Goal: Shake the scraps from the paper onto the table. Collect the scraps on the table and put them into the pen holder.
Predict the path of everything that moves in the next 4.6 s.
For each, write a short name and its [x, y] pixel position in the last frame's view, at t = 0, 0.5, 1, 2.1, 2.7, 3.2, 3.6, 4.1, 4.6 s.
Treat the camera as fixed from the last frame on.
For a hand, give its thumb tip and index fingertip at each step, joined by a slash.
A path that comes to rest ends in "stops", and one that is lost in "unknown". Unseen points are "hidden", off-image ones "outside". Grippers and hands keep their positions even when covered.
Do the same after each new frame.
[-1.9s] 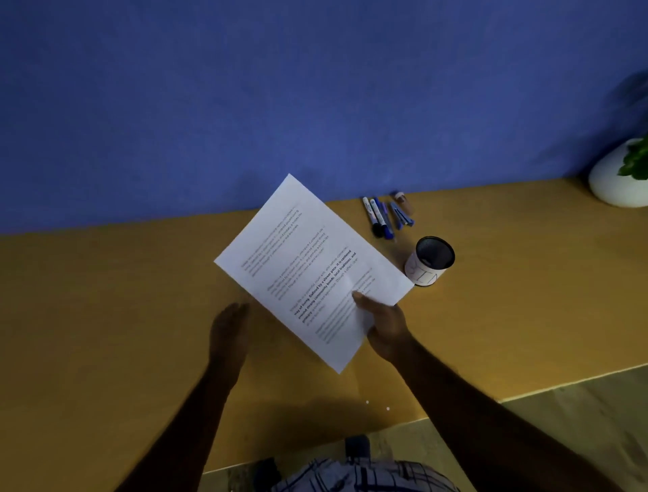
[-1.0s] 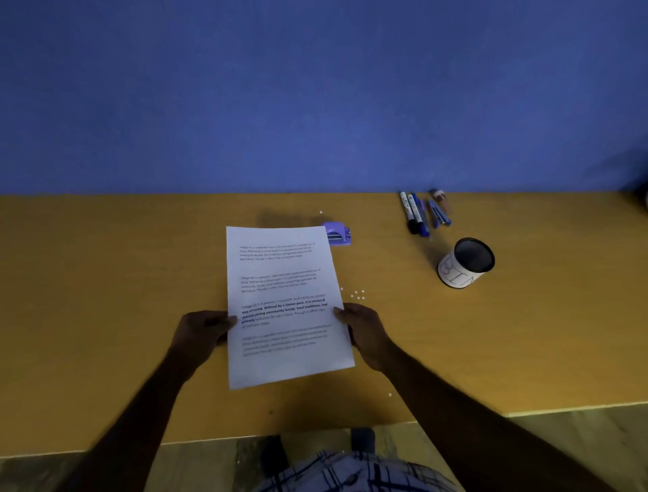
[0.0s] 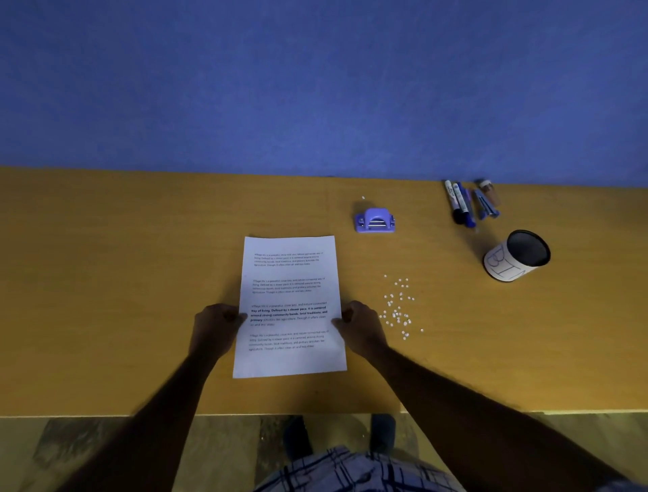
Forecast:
left hand: [243, 314]/[242, 317] [259, 306]/[252, 298] [328, 313]/[323, 296] [382, 340]/[382, 320] [440, 427]/[445, 377] [421, 362]/[402, 314] [404, 329]/[378, 281] [406, 312]/[389, 273] [403, 324]/[384, 282]
right hand: [335, 320]/[341, 318] [366, 317]/[368, 310] [433, 329]/[433, 323] [426, 366]/[429, 344] [470, 349]/[463, 329] [447, 356]/[457, 330] [419, 345]/[446, 310] [416, 336]/[427, 299] [397, 308]/[400, 275]

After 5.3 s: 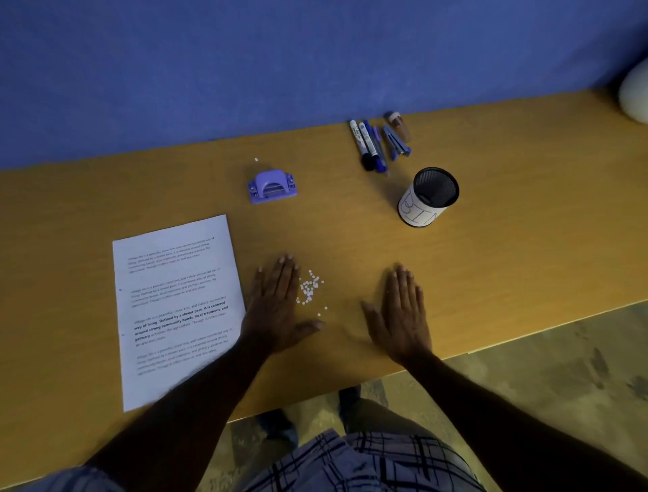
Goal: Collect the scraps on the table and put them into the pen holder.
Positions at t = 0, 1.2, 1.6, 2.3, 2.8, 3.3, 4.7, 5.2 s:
small white paper scraps: [310, 288] [314, 303] [316, 307] stops
left hand: [324, 323]/[294, 269] [310, 333]/[286, 280] [323, 335]/[304, 277] [305, 334]/[287, 280] [302, 333]/[284, 285] [306, 337]/[285, 286] [317, 341]/[302, 288] [304, 333]/[289, 289]
right hand: [368, 301]/[395, 270] [306, 321]/[308, 271] [342, 318]/[357, 272] [313, 334]/[322, 284] [313, 302]/[319, 270] [331, 332]/[344, 289] [317, 325]/[336, 281] [322, 310]/[328, 282]

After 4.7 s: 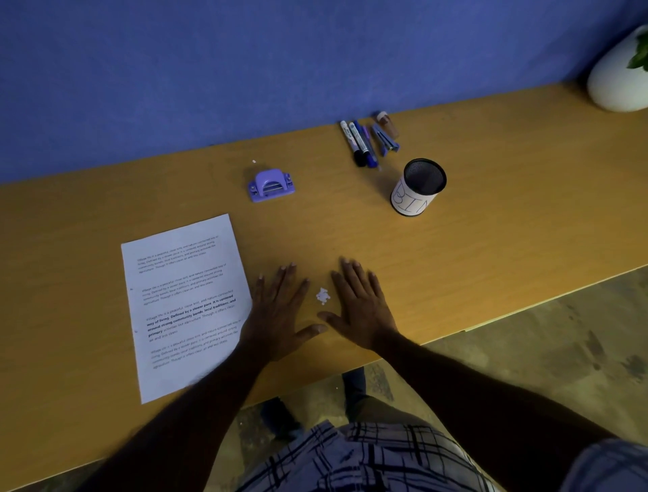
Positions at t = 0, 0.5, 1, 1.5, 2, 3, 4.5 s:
small white paper scraps: [323, 295] [324, 292] [322, 295] [330, 285] [338, 275] [448, 174] [328, 292]
left hand: [323, 325]/[305, 278] [310, 319]/[293, 280] [315, 317]/[296, 277] [313, 313]/[294, 276] [317, 310]/[297, 272] [351, 271]/[332, 234] [331, 304]/[308, 274]
right hand: [322, 311]/[337, 271] [326, 297]/[330, 271] [337, 318]/[324, 299] [333, 304]/[324, 294] [344, 276]/[338, 270] [445, 184]/[445, 173] [386, 248]/[376, 244]

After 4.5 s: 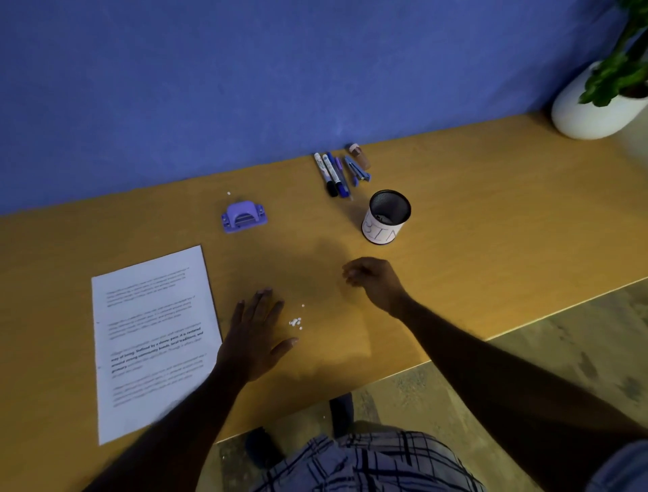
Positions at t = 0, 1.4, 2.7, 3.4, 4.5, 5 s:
small white paper scraps: [296, 323] [301, 324] [297, 319] [311, 292] [391, 199] [295, 320]
left hand: [296, 336]/[279, 304] [298, 351]/[299, 314] [292, 322]/[292, 321] [303, 288]/[305, 292] [390, 199]/[391, 197] [387, 205]/[389, 202]
right hand: [354, 277]/[344, 273] [321, 340]/[326, 298] [303, 318]/[299, 317] [321, 291]/[315, 297] [408, 198]/[404, 200] [400, 196]/[398, 196]

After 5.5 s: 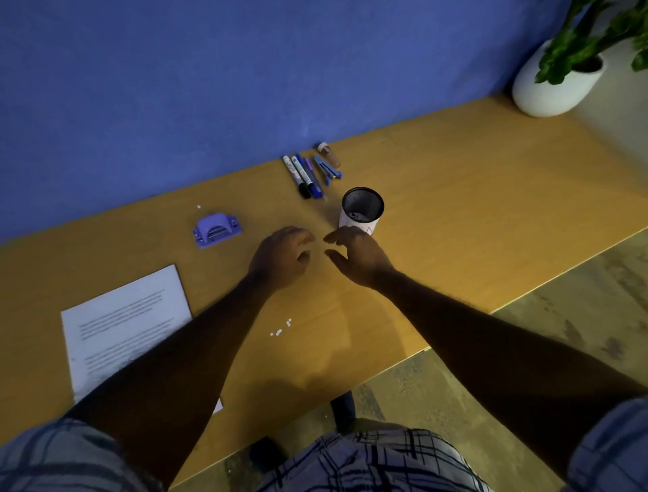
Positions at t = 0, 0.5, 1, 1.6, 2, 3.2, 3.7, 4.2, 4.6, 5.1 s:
small white paper scraps: [281, 329] [281, 329] [281, 329] [284, 328] [285, 328] [292, 316] [335, 243] [367, 201] [280, 327] [280, 327]
left hand: [306, 252]/[312, 236] [273, 344]/[256, 306] [280, 360]/[266, 321] [272, 336]/[273, 326] [275, 334]/[275, 329] [266, 318]/[267, 318] [295, 277]/[297, 275] [304, 266]/[308, 267] [303, 273]/[299, 271] [273, 316]/[272, 293]
right hand: [329, 252]/[326, 239] [306, 329]/[304, 292] [287, 351]/[286, 313] [290, 334]/[288, 317] [289, 335]/[286, 323] [300, 315]/[300, 313] [336, 238]/[332, 241] [373, 199]/[368, 202] [372, 195]/[367, 194] [325, 278]/[320, 267]

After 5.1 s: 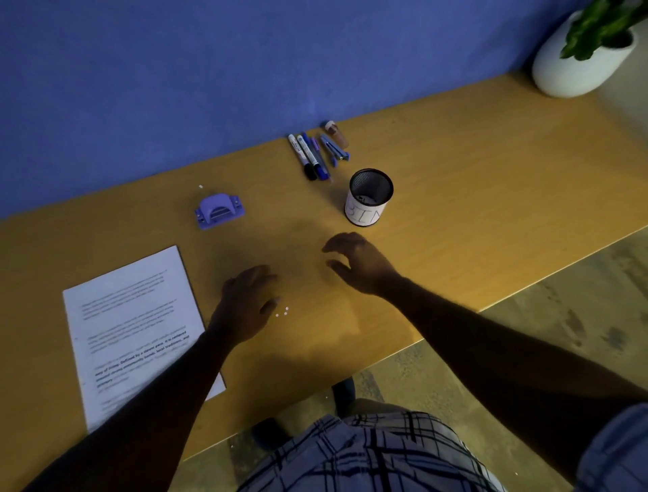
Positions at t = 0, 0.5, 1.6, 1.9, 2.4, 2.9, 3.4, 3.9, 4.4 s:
small white paper scraps: [283, 311] [283, 311] [283, 311] [265, 305] [259, 306] [260, 300] [325, 215] [372, 174] hidden
left hand: [277, 300]/[276, 277] [293, 346]/[275, 310] [284, 323]/[275, 298] [263, 302]/[268, 306] [253, 301]/[259, 305] [256, 295]/[260, 300] [321, 210]/[323, 219] [362, 176]/[363, 175] [362, 172]/[374, 170]
right hand: [331, 262]/[325, 251] [319, 316]/[314, 286] [317, 314]/[314, 287] [306, 316]/[303, 299] [288, 307]/[287, 301] [296, 300]/[296, 295] [365, 200]/[367, 212] [387, 175]/[382, 174] [396, 174]/[385, 174]

